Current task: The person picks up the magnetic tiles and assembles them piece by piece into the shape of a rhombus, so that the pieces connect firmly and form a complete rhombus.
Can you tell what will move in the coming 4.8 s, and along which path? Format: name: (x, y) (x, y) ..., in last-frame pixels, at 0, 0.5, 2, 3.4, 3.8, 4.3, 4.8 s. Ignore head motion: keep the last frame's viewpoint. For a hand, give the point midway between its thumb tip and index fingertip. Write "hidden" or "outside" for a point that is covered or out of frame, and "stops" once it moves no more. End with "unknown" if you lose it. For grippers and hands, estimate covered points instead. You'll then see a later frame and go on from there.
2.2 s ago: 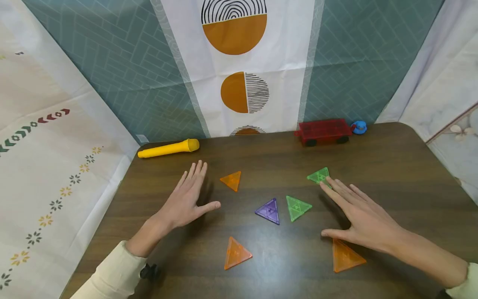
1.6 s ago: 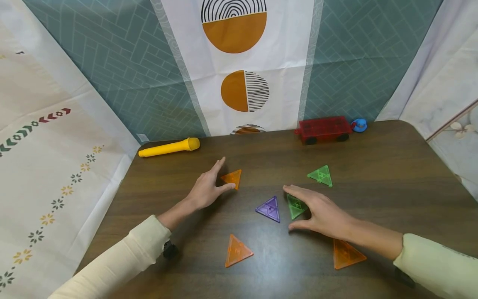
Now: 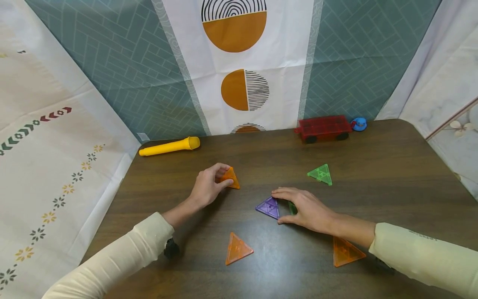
orange triangular magnetic tile: (231, 179) (236, 176) (263, 192) (264, 196) stops
left hand: (229, 176) (232, 172) (259, 190) (254, 198) (239, 208) (235, 241) (234, 251)

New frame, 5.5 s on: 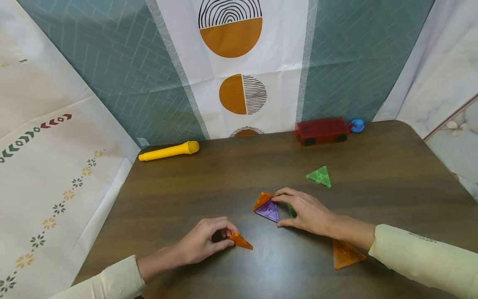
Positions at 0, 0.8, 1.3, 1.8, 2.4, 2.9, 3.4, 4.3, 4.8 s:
orange triangular magnetic tile: (240, 241) (260, 226) (265, 221) (267, 218) (266, 215) stops
left hand: (235, 241) (253, 225) (258, 221) (260, 218) (255, 212) (256, 205) stops

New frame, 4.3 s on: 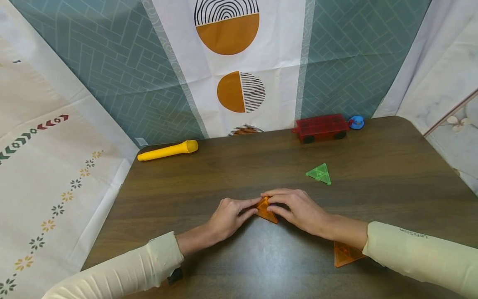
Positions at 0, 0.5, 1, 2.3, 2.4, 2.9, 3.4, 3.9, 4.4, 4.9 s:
green triangular magnetic tile: (320, 173) (320, 173) (320, 173) (319, 172) (319, 172) (319, 172) (317, 173) (315, 173) (306, 180) (297, 190)
left hand: (257, 206) (257, 206) (255, 195) (303, 230) (302, 232) (303, 237) unknown
right hand: (264, 209) (265, 209) (284, 195) (320, 169) (319, 169) (318, 171) (315, 171) (315, 170) (308, 180) (300, 190)

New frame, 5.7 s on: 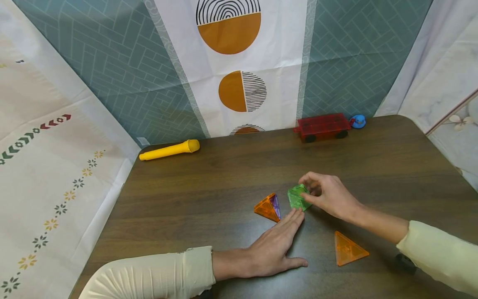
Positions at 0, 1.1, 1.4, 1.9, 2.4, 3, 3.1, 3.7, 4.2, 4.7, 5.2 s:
orange triangular magnetic tile: (347, 249) (347, 249) (346, 249) (346, 249) (343, 243) (331, 228) (328, 225) (315, 213) (308, 210) stops
right hand: (299, 191) (334, 230) (340, 243) (343, 248) (339, 239) (332, 228) (329, 224) (317, 213) (310, 210) (306, 206) (311, 192)

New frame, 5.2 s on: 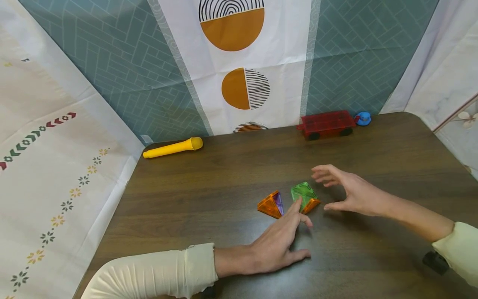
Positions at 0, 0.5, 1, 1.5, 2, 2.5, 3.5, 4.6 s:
orange triangular magnetic tile: (311, 205) (311, 205) (309, 203) (308, 202) (307, 202) (307, 202) (307, 204) (300, 206)
green triangular magnetic tile: (303, 199) (303, 199) hidden hidden hidden hidden (298, 201) (292, 201)
left hand: (310, 240) (305, 207) (309, 203) (307, 205) (301, 203) (303, 205) (271, 198) (276, 200)
right hand: (315, 190) (303, 194) (301, 199) (301, 199) (299, 197) (299, 197) (307, 197) (300, 199)

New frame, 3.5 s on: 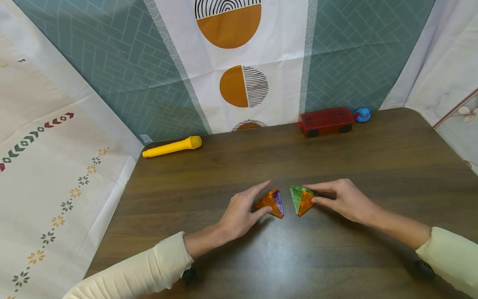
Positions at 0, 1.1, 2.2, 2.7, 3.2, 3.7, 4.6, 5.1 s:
orange triangular magnetic tile: (305, 202) (299, 204) (297, 204) (295, 204) stops
green triangular magnetic tile: (303, 190) (297, 192) (295, 192) (296, 193) (293, 192) stops
left hand: (270, 196) (275, 198) (275, 200) (275, 200) (276, 201) (279, 202) (279, 200) (273, 199)
right hand: (306, 195) (299, 197) (296, 197) (293, 197) (288, 200) (285, 201) (284, 199) (294, 196)

